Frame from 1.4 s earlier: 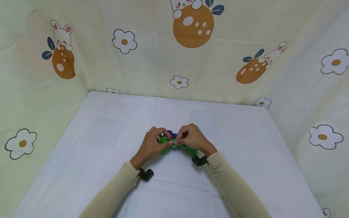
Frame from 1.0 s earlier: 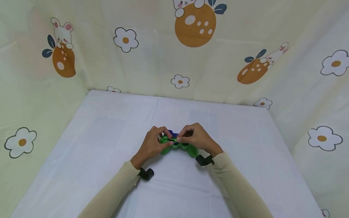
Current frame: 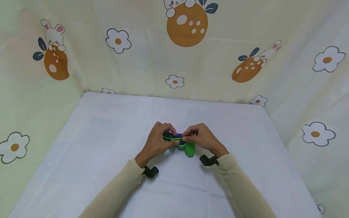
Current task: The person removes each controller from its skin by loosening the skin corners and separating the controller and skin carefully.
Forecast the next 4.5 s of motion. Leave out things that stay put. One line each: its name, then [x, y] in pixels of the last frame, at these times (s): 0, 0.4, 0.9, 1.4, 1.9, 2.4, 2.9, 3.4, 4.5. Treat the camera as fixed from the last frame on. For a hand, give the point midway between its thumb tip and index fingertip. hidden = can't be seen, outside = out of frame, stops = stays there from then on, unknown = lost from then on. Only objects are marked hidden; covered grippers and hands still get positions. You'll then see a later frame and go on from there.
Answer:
left hand: [183, 138] [184, 142] [184, 141] [183, 142] [183, 142] [182, 143] [177, 140] [171, 142] [169, 143]
right hand: [188, 137] [187, 138] [186, 137] [187, 140] [187, 146] [191, 144] [199, 141] [196, 146] [195, 150]

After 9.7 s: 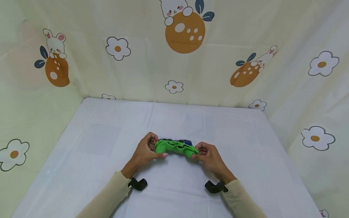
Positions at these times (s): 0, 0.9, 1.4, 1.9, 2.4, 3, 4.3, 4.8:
green silicone controller skin: [176, 147] [176, 147] [175, 149] [174, 150] [172, 149] [172, 150] [169, 150] [168, 150]
right hand: [198, 153] [197, 152] [194, 154] [192, 154] [192, 150] [185, 148] [176, 148] [174, 149]

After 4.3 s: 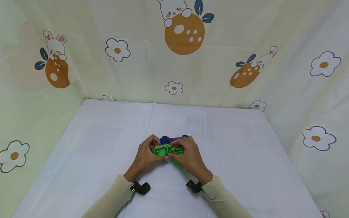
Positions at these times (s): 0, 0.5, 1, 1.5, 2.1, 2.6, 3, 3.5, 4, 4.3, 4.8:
left hand: [171, 150] [170, 148] [171, 149] [171, 149] [170, 147] [170, 147] [170, 146] [168, 144] stops

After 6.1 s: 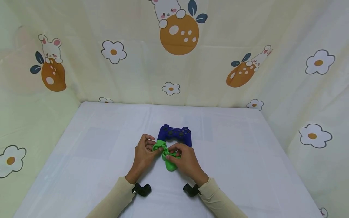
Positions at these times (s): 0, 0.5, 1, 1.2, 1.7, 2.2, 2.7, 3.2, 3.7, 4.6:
green silicone controller skin: [165, 151] [166, 155] [164, 158] [163, 158] [163, 156] [161, 158] [160, 159] [162, 157] stops
left hand: [165, 143] [164, 146] [161, 150] [161, 148] [160, 145] [153, 149] [152, 150] [153, 151] [151, 154] [155, 152]
right hand: [173, 152] [174, 152] [173, 152] [173, 151] [174, 152] [171, 150] [160, 142] [162, 140] stops

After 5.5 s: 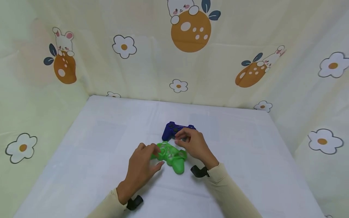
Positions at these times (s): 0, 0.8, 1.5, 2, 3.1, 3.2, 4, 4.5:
green silicone controller skin: [170, 155] [168, 153] [167, 153] [167, 154] [169, 155] [169, 155] [168, 149] [162, 144]
left hand: [168, 156] [185, 162] [183, 164] [164, 149] [164, 148] [164, 149] [159, 147] [153, 143]
right hand: [181, 138] [189, 150] [188, 147] [193, 154] [187, 161] [187, 161] [189, 156] [184, 150]

